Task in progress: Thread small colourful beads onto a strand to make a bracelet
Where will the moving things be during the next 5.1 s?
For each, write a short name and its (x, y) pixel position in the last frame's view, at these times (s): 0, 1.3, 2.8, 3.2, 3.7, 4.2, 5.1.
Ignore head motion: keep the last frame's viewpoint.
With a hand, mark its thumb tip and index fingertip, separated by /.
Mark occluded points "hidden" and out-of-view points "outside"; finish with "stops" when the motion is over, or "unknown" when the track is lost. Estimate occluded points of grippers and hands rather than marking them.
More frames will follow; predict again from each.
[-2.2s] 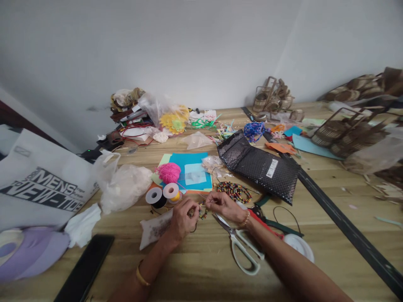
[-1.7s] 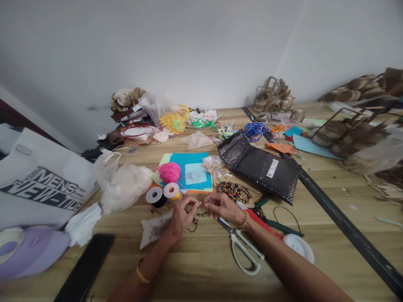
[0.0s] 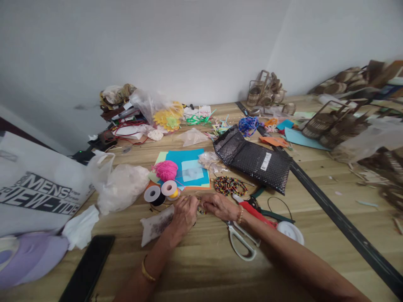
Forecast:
left hand: (194, 202)/(196, 208) (203, 204)/(201, 203) (201, 204)/(201, 202) (201, 203)/(200, 207) (197, 206)/(200, 211) (200, 202)/(200, 205) (201, 203)/(200, 207)

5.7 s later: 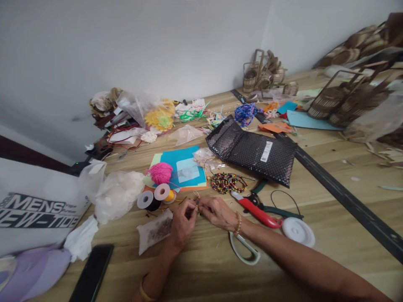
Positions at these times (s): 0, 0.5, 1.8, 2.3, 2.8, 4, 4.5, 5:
colourful beaded bracelet strand: (198, 208) (198, 209) (195, 210) (198, 210) (197, 218) (198, 221) (195, 219) (196, 217)
left hand: (195, 208)/(195, 213) (196, 208)/(197, 212) (194, 205)/(193, 200) (197, 206)/(196, 206) (198, 209)/(195, 211) stops
right hand: (201, 209)/(202, 215) (202, 208)/(203, 215) (200, 203)/(201, 207) (202, 201)/(201, 205) (203, 200)/(200, 204) (246, 242)/(231, 228) (249, 244)/(233, 230) (235, 244)/(224, 225)

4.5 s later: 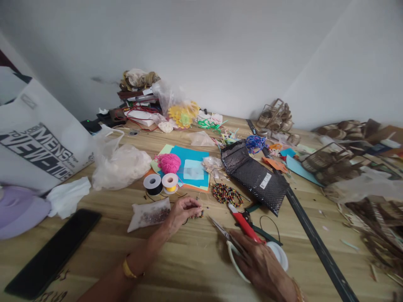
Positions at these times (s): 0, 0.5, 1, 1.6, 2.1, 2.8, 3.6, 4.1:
white-handled scissors: (231, 244) (225, 238) (224, 236) (225, 238) (227, 245) stops
left hand: (204, 210)/(199, 208) (203, 209)/(200, 207) (203, 211)/(200, 209) (202, 205)/(199, 206) (202, 207)/(200, 210) (200, 207)/(197, 212) (196, 206)/(196, 213) (202, 208)/(202, 205)
right hand: (238, 251)/(226, 236) (226, 248)/(220, 228) (227, 245)/(221, 225) (231, 249)/(222, 232) (206, 212)/(203, 212) (204, 207)/(205, 215) (202, 213)/(203, 222) (207, 204)/(204, 210)

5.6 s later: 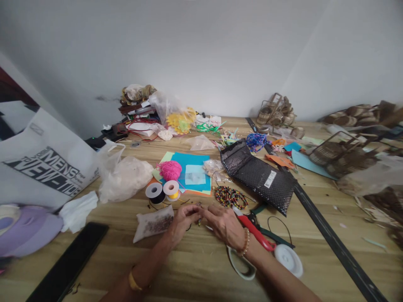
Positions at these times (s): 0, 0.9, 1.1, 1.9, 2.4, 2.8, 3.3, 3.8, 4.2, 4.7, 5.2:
right hand: (205, 219)/(197, 213) (207, 216)/(207, 219) (207, 214)/(207, 218) (207, 213)/(206, 216) (204, 215)/(204, 219) (209, 210)/(205, 209) (205, 213)/(202, 214) (206, 214)/(204, 216) stops

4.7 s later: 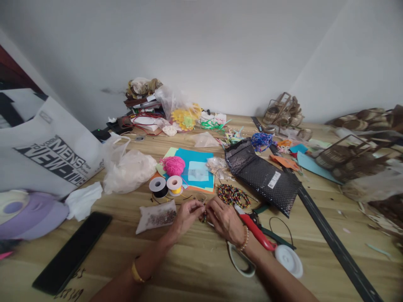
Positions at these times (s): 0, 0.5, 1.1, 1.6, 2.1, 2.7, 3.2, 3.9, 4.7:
white-handled scissors: (232, 246) (232, 246) (232, 246) (232, 246) (232, 246) (235, 249) (242, 244) (228, 231) (231, 232)
left hand: (208, 208)/(204, 212) (206, 207)/(203, 213) (208, 210)/(205, 214) (209, 211)/(206, 217) (207, 213)/(207, 209) (205, 212)/(206, 204) (204, 206)/(203, 205) (204, 205)/(200, 202) (207, 209)/(204, 203)
right hand: (207, 210)/(206, 213) (207, 210)/(205, 214) (208, 208)/(208, 213) (209, 211)/(209, 214) (215, 207)/(213, 206) (243, 256)/(230, 236) (233, 250)/(230, 222) (223, 236)/(221, 218) (225, 238)/(223, 222)

